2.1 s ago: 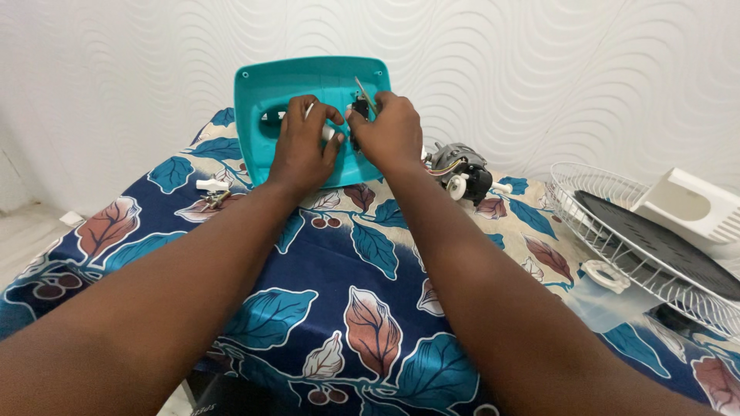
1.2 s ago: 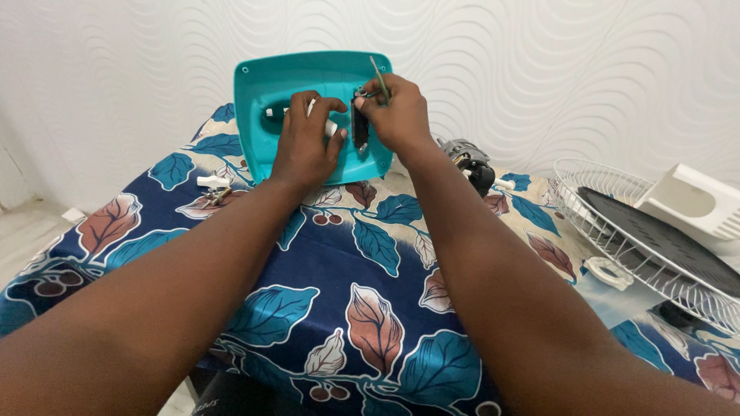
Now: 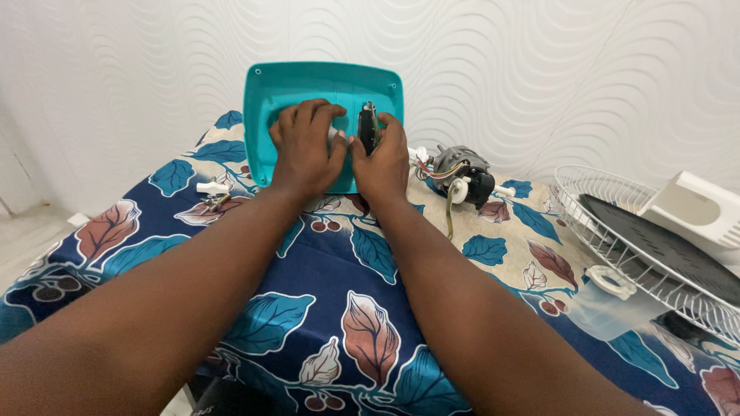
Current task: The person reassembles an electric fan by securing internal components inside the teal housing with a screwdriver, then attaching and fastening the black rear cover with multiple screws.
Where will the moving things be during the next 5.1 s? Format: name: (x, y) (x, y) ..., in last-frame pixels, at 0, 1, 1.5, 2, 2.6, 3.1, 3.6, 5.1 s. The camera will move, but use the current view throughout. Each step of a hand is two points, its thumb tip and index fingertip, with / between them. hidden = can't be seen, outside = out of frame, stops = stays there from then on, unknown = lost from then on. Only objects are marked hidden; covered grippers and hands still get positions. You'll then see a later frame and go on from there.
left hand: (341, 140)/(342, 112) (370, 111)/(352, 109) (370, 116)/(352, 107) (371, 114)/(356, 104) (371, 103)/(355, 107) (366, 112)/(354, 111) (358, 126)/(357, 94) (360, 115)/(360, 89)
right hand: (351, 139)/(381, 115) (349, 142)/(372, 127) (348, 140)/(371, 127) (352, 140)/(371, 128) (356, 140)/(371, 127) (355, 137)/(373, 124) (361, 138)/(376, 121) (370, 133)/(383, 110)

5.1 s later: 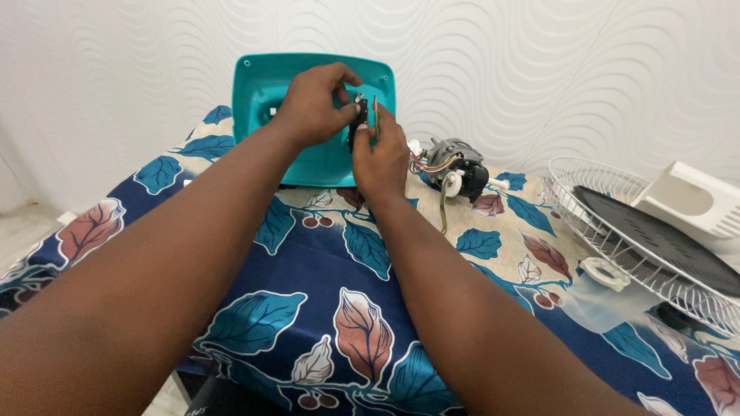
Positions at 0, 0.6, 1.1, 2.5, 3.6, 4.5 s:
green-handled screwdriver: (377, 124) (392, 125) (385, 137) (388, 160) (365, 191) (311, 212)
left hand: (354, 111)/(353, 84) (359, 99)/(356, 93) (353, 117)/(355, 88) (335, 176)/(331, 160) (347, 201)/(342, 198) (334, 199)/(319, 194)
right hand: (363, 128)/(376, 105) (382, 121)/(383, 131) (374, 127)/(375, 151) (370, 153)/(376, 176) (384, 169)/(380, 178) (387, 195)/(385, 182)

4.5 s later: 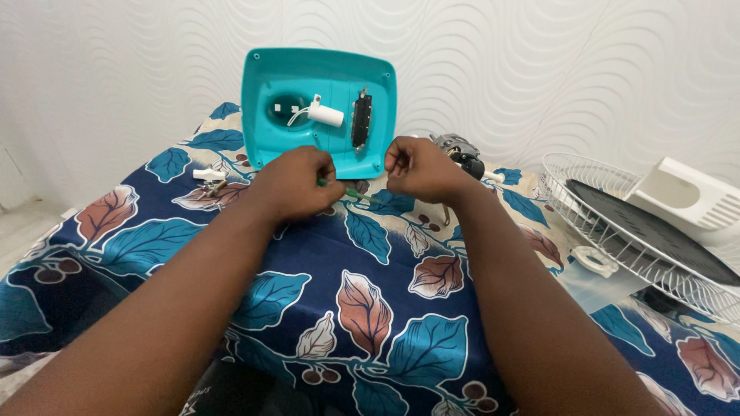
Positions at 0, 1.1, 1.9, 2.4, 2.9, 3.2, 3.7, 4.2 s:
black vented cover plate: (642, 228) (642, 228) (642, 228) (642, 228) (670, 218) (649, 194) (565, 146) (492, 155)
left hand: (338, 189)/(324, 184) (405, 159)/(406, 152) (429, 148)/(427, 140) (578, 189)/(593, 165) (610, 198)/(586, 210) (617, 177)/(601, 193) (532, 115)/(535, 130) (421, 139)/(429, 141)
right hand: (391, 185)/(388, 172) (380, 186)/(383, 161) (485, 137)/(491, 135) (598, 179)/(607, 176) (625, 225)/(651, 222) (616, 210)/(661, 208) (568, 161)/(575, 146) (469, 159)/(545, 123)

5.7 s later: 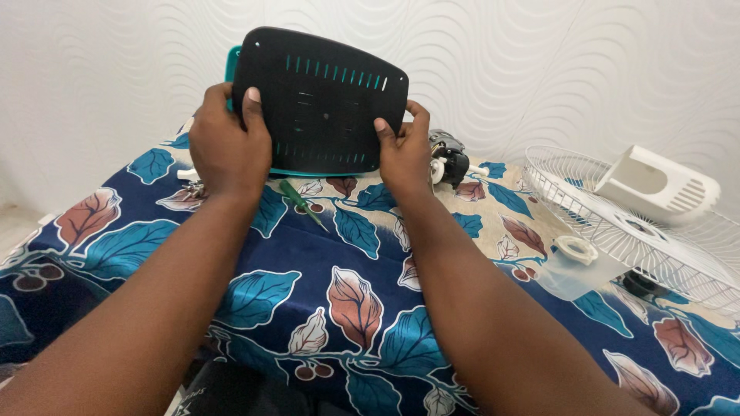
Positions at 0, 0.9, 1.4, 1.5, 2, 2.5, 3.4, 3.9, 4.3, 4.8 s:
black vented cover plate: (323, 111) (319, 112) (322, 62) (310, 69) (324, 104) (340, 80) (311, 113) (307, 118) (303, 117) (300, 118)
left hand: (252, 93)/(237, 96) (207, 108)/(208, 107) (263, 99)/(247, 105) (279, 110)/(261, 101) (245, 85)/(244, 73) (254, 88)/(248, 91) (229, 109)/(218, 109) (222, 106)/(214, 105) (228, 104)/(213, 96) (226, 101)/(202, 83)
right hand: (378, 121)/(406, 104) (384, 125)/(386, 119) (361, 130)/(363, 124) (344, 142)/(346, 131) (376, 116)/(396, 100) (392, 123)/(398, 119) (372, 141)/(386, 117) (365, 144)/(387, 108) (362, 146)/(383, 121) (367, 140)/(377, 137)

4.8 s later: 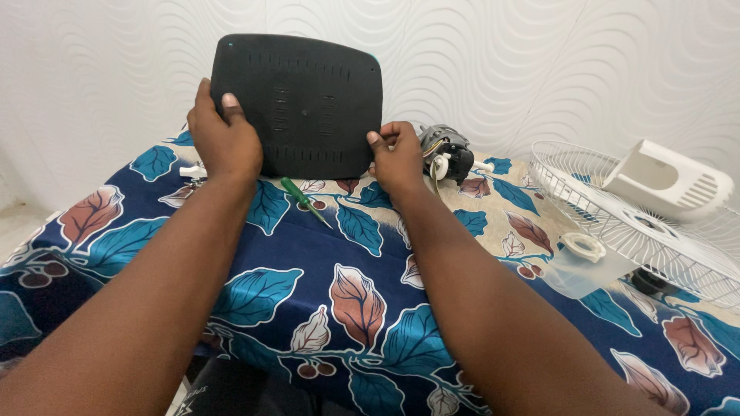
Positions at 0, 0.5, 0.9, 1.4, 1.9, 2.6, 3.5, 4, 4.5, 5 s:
black vented cover plate: (301, 110) (303, 109) (307, 108) (309, 108) (308, 109) (310, 110) (306, 106) (285, 85) (294, 88) (300, 93)
left hand: (227, 95)/(204, 78) (238, 96)/(226, 94) (238, 101)/(228, 106) (247, 98)/(230, 95) (243, 95)/(233, 98) (239, 55)/(246, 102) (229, 57)/(241, 110) (192, 54)/(233, 97) (204, 57)/(238, 103) (243, 58)/(244, 91)
right hand: (370, 135)/(380, 131) (374, 131)/(376, 126) (366, 139)/(375, 124) (364, 146)/(372, 127) (366, 192)/(377, 190) (362, 139)/(364, 141) (382, 116)/(385, 115) (384, 130)/(383, 123) (373, 126)/(362, 131) (375, 135)/(375, 142)

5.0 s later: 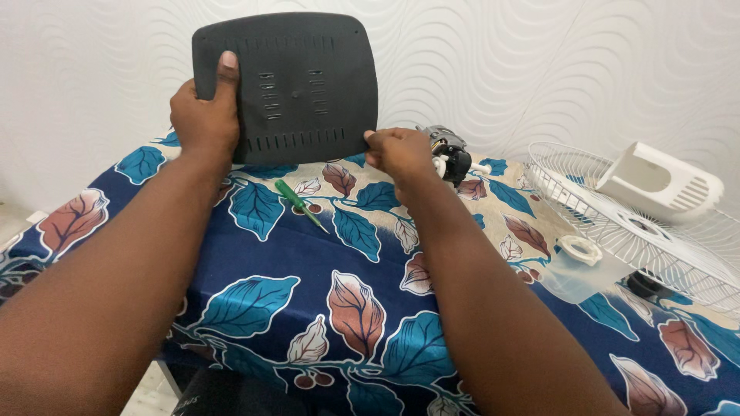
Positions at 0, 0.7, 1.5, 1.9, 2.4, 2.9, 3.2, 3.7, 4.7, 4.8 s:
black vented cover plate: (291, 92) (303, 110) stops
left hand: (231, 56)/(232, 91) (253, 66)/(237, 101) stops
right hand: (368, 136)/(368, 143) (394, 142)/(394, 121) (390, 127)/(395, 115) (392, 119)/(397, 118) (398, 119)/(397, 119) (387, 104)/(395, 94) (383, 73)/(395, 57) (372, 72)/(383, 60) (371, 63)/(372, 65) (372, 64)/(373, 67)

